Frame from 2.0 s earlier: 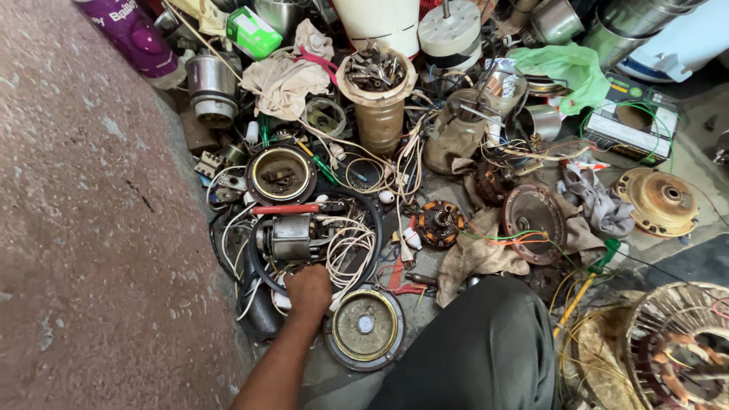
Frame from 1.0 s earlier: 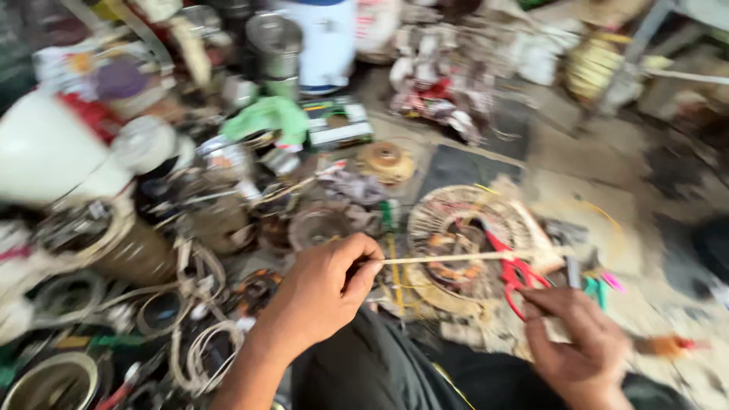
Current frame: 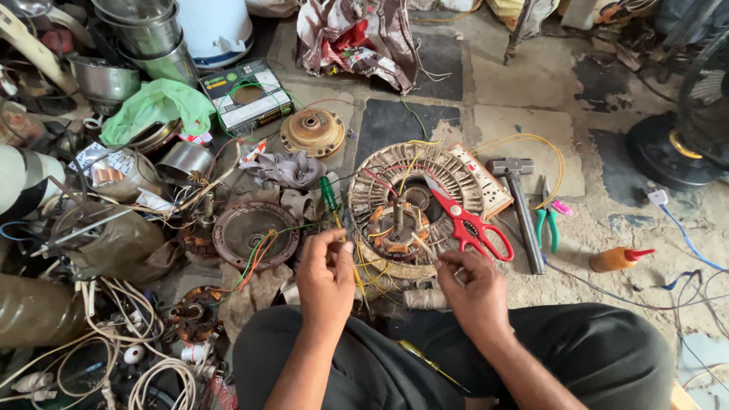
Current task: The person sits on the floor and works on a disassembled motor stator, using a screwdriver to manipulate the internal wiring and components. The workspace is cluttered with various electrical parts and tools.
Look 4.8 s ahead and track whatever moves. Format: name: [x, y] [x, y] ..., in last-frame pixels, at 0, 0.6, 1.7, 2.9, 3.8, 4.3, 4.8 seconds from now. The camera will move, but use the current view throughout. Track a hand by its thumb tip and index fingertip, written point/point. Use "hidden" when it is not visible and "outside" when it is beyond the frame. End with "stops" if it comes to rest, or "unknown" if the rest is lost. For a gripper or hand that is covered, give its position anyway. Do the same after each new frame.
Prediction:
red-handled scissors: [469, 223] [469, 223] [494, 337] [492, 260] [451, 203] stops
long cream insulation sleeve: [439, 257] [486, 259] [468, 207] [482, 265] [482, 265] hidden hidden
short cream insulation sleeve piece: hidden hidden hidden [381, 248] [395, 240] [456, 230] [448, 229]
left hand: [354, 247]/[349, 238] [408, 260]/[414, 237] [409, 248]/[412, 255] [376, 257]/[373, 255] [398, 244]/[391, 232] [381, 245]/[375, 229] [400, 239]/[397, 229]
right hand: [438, 267]/[441, 261] [430, 256]/[431, 247] [481, 356]/[483, 353] [491, 281]/[502, 284] [409, 255]/[410, 231] [453, 235]/[452, 230] [446, 235]/[457, 202]

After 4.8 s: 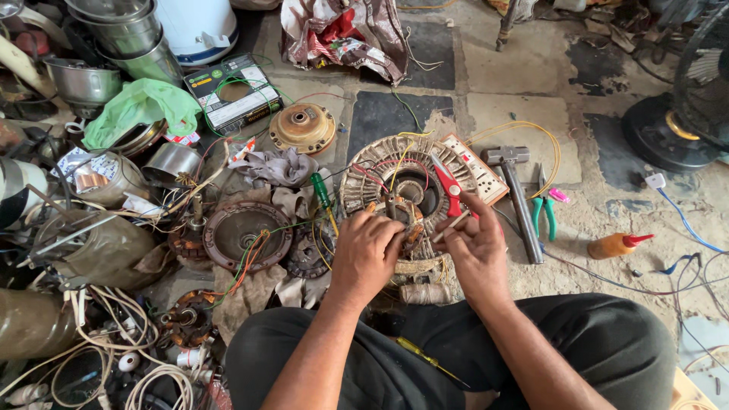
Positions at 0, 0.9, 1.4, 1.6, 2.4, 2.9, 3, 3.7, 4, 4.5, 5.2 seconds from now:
short cream insulation sleeve piece: [451, 225] [426, 229] [401, 231] [400, 233] [424, 232] [415, 230] [415, 230] [406, 234] stops
left hand: [400, 237]/[398, 227] [401, 236]/[396, 226] [354, 220]/[364, 204] [323, 211]/[328, 196] [399, 238]/[397, 224] [398, 240]/[398, 227] [399, 240]/[398, 227] [400, 244]/[401, 223] [373, 258]/[363, 223] [383, 244]/[380, 231] [376, 218]/[376, 213]
right hand: [450, 232]/[461, 196] [432, 227]/[430, 227] [418, 236]/[414, 225] [414, 237]/[415, 227] [438, 235]/[436, 212] [432, 235]/[424, 223] [433, 234]/[424, 223] [416, 237]/[417, 227] stops

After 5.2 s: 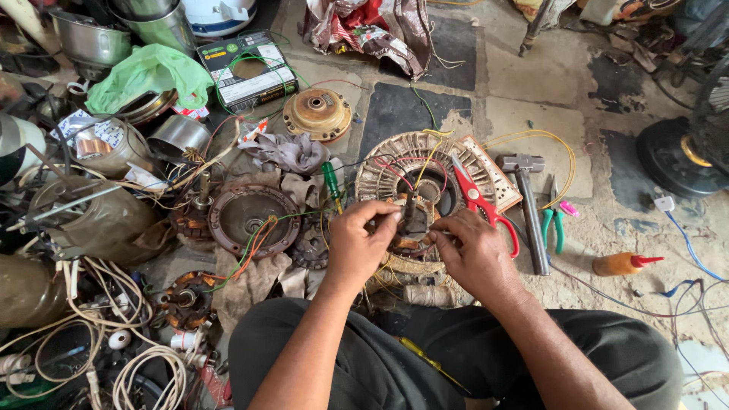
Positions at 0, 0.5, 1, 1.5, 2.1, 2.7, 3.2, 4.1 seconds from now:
short cream insulation sleeve piece: [419, 233] [421, 235] [422, 237] [438, 231] hidden hidden hidden [457, 233]
left hand: [396, 213]/[397, 208] [380, 208]/[389, 204] [380, 206]/[384, 206] [390, 213]/[390, 211] [393, 220]/[393, 216] [422, 235]/[423, 221] [421, 238]/[425, 224] [418, 242]/[420, 224]
right hand: [433, 236]/[436, 228] [435, 236]/[436, 227] [433, 239]/[434, 229] [428, 232]/[431, 226] [440, 224]/[430, 209] [446, 228]/[447, 225] [441, 237]/[445, 229] [453, 237]/[455, 225]

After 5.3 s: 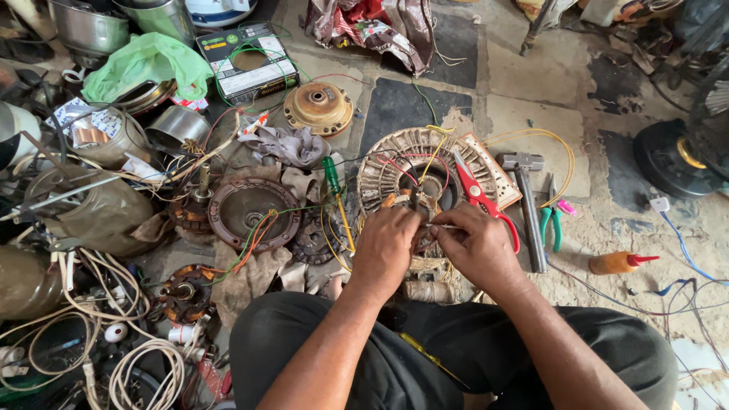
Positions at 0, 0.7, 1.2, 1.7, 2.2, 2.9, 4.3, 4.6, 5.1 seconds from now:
short cream insulation sleeve piece: [443, 225] [432, 226] [432, 225] [430, 226] [427, 229] [428, 230] [428, 226] [431, 224] [423, 231]
left hand: [412, 229]/[419, 217] [407, 227]/[411, 219] [404, 230]/[410, 215] [405, 232]/[406, 214] [408, 234]/[409, 217] [409, 238]/[415, 222] [400, 232]/[396, 221] stops
right hand: [439, 232]/[439, 222] [430, 232]/[429, 222] [428, 233]/[427, 223] [440, 235]/[448, 218] [445, 234]/[450, 230] [429, 239]/[431, 229] [424, 228]/[426, 223] [428, 229]/[429, 221] [417, 233]/[422, 224]

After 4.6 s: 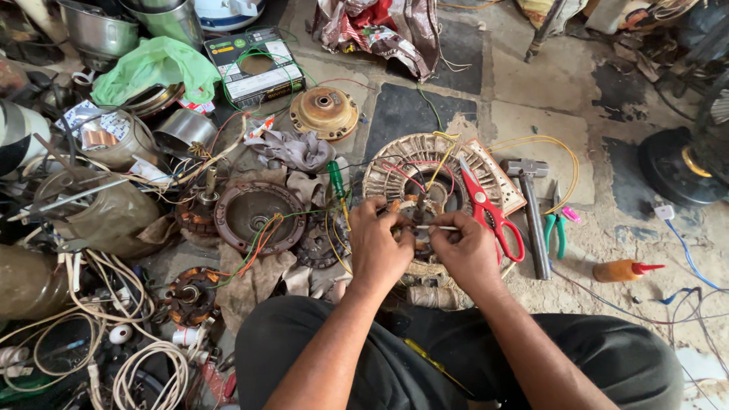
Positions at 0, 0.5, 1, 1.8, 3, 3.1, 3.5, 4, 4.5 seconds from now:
left hand: [406, 234]/[403, 230] [407, 234]/[404, 226] [414, 240]/[407, 230] [413, 236]/[408, 232] [424, 238]/[421, 221] [436, 242]/[436, 224] [434, 236]/[431, 227] [436, 233]/[433, 226] [435, 240]/[432, 231]
right hand: [432, 233]/[433, 225] [421, 237]/[426, 228] [426, 238]/[424, 230] [432, 242]/[434, 234] [455, 239]/[456, 234] [455, 239]/[458, 235] [458, 213]/[454, 195] [448, 236]/[453, 231] [448, 246]/[448, 231]

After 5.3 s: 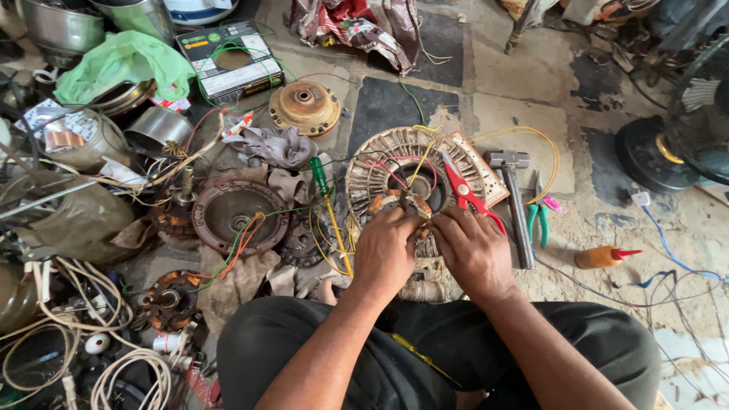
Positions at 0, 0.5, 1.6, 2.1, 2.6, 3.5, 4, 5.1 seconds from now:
left hand: [414, 236]/[422, 220] [413, 237]/[422, 221] [409, 240]/[424, 222] [409, 241]/[424, 223] [412, 239]/[425, 223] [411, 239]/[426, 223] [411, 239]/[420, 224] [395, 229]/[394, 215]
right hand: [433, 229]/[437, 217] [443, 231]/[441, 223] [441, 228]/[438, 232] [438, 231]/[443, 222] [437, 233]/[440, 224] [445, 226]/[439, 228] [434, 231]/[437, 221] [431, 220]/[426, 208]

